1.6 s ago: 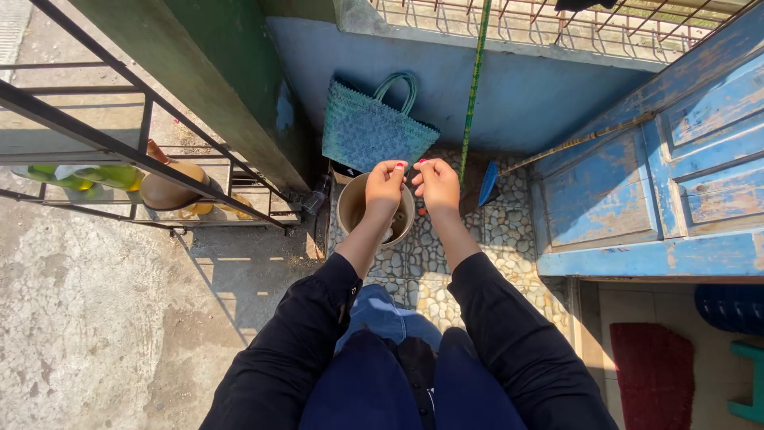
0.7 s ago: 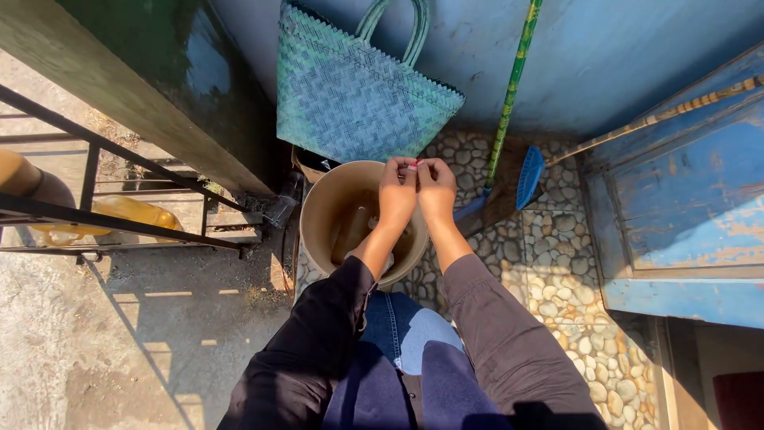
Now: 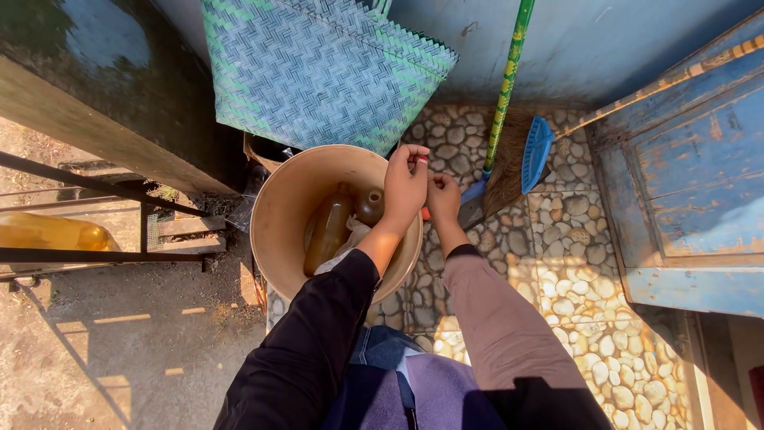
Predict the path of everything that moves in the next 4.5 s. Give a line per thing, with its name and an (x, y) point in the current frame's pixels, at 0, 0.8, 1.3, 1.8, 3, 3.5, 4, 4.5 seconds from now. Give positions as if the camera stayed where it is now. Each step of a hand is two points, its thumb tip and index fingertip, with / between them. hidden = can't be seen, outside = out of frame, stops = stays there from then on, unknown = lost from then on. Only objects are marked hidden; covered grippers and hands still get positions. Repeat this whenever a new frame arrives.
orange clacker ball toy: (425, 214) (466, 166) (508, 118) (347, 209) hidden hidden hidden hidden
teal woven bag: (320, 74) (320, 74) (320, 74) (320, 74) (358, 103) (356, 110) (313, 112) (326, 131)
left hand: (421, 158)/(424, 152) (447, 132)/(448, 127) (414, 147)/(410, 137) (357, 199)/(362, 200) (333, 218)/(336, 207) (361, 217)/(365, 206) (247, 165)/(245, 133) (253, 182)/(247, 162)
right hand: (428, 177)/(428, 179) (420, 163)/(429, 157) (460, 136)/(468, 128) (352, 193)/(347, 184) (448, 117)/(483, 110) (458, 95)/(473, 78) (400, 55)/(418, 37) (385, 108)/(441, 75)

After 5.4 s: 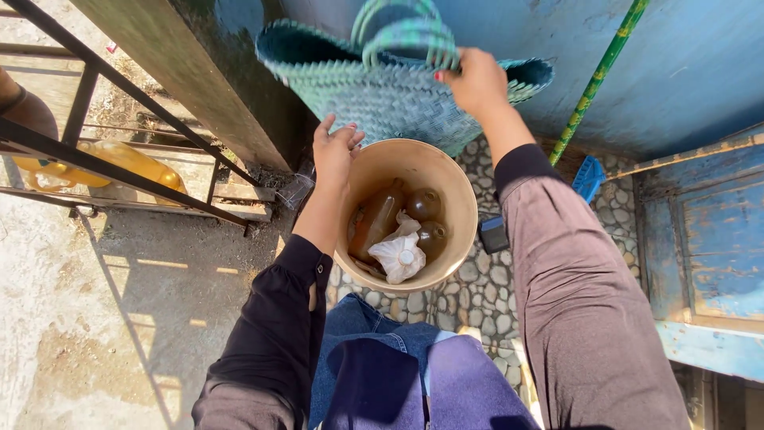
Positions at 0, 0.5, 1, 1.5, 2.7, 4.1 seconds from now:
teal woven bag: (400, 93) (425, 79) (402, 129) (402, 129) (392, 185) (400, 195)
beige bucket with bottles: (401, 215) (401, 215) (417, 249) (429, 250) (496, 260) (492, 252)
left hand: (349, 129)/(332, 115) (351, 152)/(350, 141) (370, 165)/(364, 154) (413, 190)/(401, 183) (340, 153)/(327, 152) (380, 163)/(369, 154)
right hand: (436, 75)/(439, 61) (450, 106)/(464, 68) (447, 213)/(463, 180) (454, 277)/(446, 273) (509, 311)/(517, 300) (595, 233)/(620, 236)

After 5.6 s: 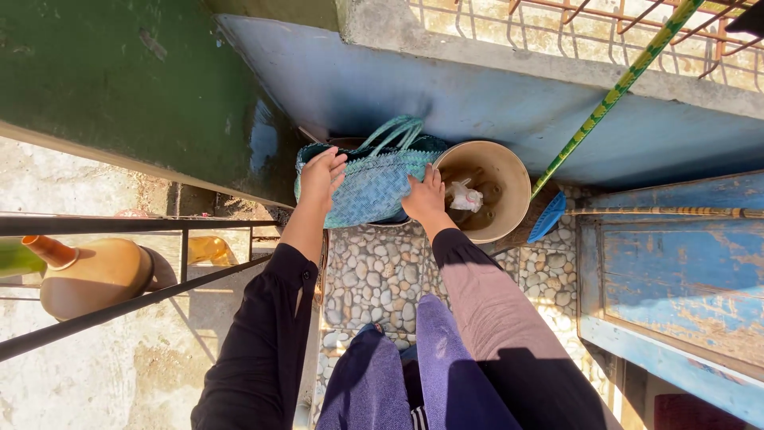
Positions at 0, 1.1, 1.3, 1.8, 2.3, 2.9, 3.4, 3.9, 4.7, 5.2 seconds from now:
teal woven bag: (370, 185) (354, 252) stops
green-handled squeegee mop: (621, 86) (621, 86) (621, 86) (621, 86) (536, 218) (569, 217) (595, 223) (568, 229) (373, 226) (298, 253)
left hand: (332, 154)/(338, 147) (401, 191)/(406, 178) (405, 186)/(410, 171) (507, 216)/(508, 206) (543, 214)/(546, 205) (558, 196)/(561, 185) (561, 198)/(562, 182) (487, 225)/(488, 205) (367, 239)/(367, 215) (257, 256)/(256, 238)
right hand: (405, 198)/(409, 174) (465, 208)/(469, 190) (484, 183)/(487, 167) (560, 191)/(567, 182) (569, 165)/(582, 163) (634, 182)/(653, 172) (695, 186)/(702, 189) (684, 165)/(679, 177) (312, 257)/(340, 259) (265, 235)/(274, 239)

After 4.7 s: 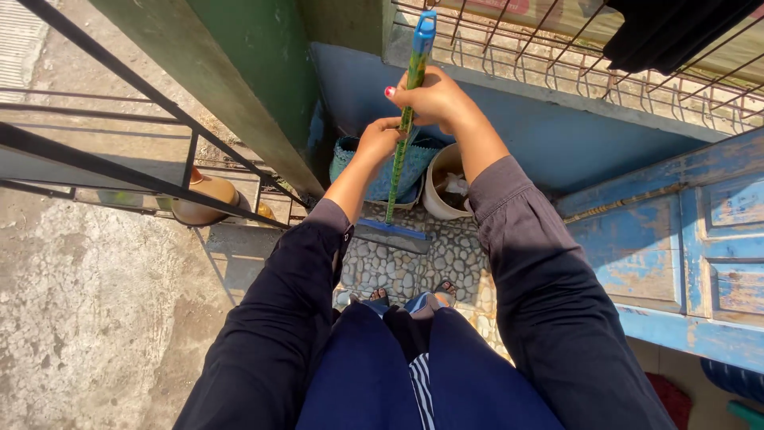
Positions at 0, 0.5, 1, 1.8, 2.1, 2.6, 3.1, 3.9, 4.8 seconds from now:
green-handled squeegee mop: (401, 149) (275, 177) (242, 168) (405, 255) (405, 255) (405, 255) (405, 255) (426, 242) (375, 202)
left hand: (405, 132)/(405, 122) (315, 148)/(314, 139) (299, 160)/(298, 151) (332, 157)/(334, 151) (371, 163)/(374, 157) (448, 186)/(447, 179) (481, 173)/(480, 168) (479, 186)/(478, 182) (420, 200)/(413, 184)
right hand: (388, 91)/(402, 100) (320, 141)/(325, 147) (312, 163)/(316, 164) (342, 145)/(337, 135) (380, 155)/(372, 149) (494, 213)/(487, 205) (497, 231)/(495, 228) (499, 233)/(500, 232) (430, 194)/(433, 197)

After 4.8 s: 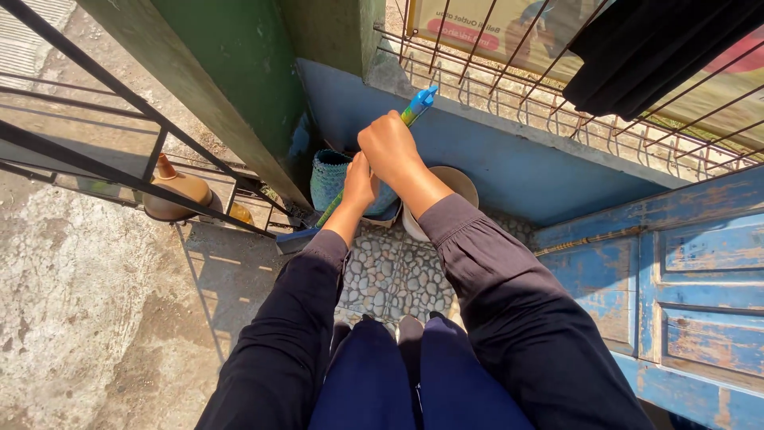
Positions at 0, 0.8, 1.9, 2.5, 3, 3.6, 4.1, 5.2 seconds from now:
green-handled squeegee mop: (352, 185) (350, 138) (367, 66) (436, 100) (356, 115) (345, 122) (312, 167) (312, 167)
left hand: (379, 167)/(375, 151) (342, 154)/(332, 132) (360, 81)/(352, 71) (411, 132)/(406, 119) (348, 141)/(344, 130) (336, 133)/(331, 124) (316, 124)/(316, 115) (532, 253)/(536, 248)
right hand: (380, 151)/(382, 153) (315, 134)/(325, 139) outside/(461, 17) (508, 84)/(506, 90) (339, 90)/(353, 95) (319, 90)/(327, 86) (328, 124)/(328, 111) (552, 255)/(546, 246)

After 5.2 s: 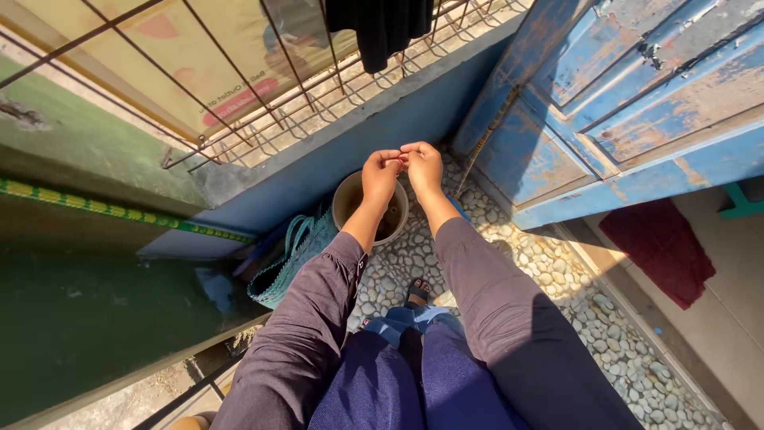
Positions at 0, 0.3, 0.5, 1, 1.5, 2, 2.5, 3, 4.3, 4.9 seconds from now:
broom with blue head and wooden handle: (480, 146) (480, 146) (480, 146) (480, 146) (480, 146) (525, 165) (491, 189) (462, 260) (483, 294) (444, 234)
left hand: (396, 162)/(397, 155) (499, 166)/(501, 159) (541, 164)/(543, 158) (555, 112)/(556, 107) (571, 91)/(574, 88) (549, 112)/(552, 108) (505, 173)/(508, 168) (480, 198)/(484, 195) (487, 228)/(490, 227) (472, 219)/(477, 216)
right hand: (411, 152)/(401, 148) (517, 162)/(509, 157) (557, 159)/(550, 155) (565, 125)/(554, 122) (597, 94)/(582, 100) (540, 149)/(535, 147) (479, 196)/(477, 200) (457, 280)/(457, 282) (474, 326)/(469, 325) (445, 262)/(444, 262)

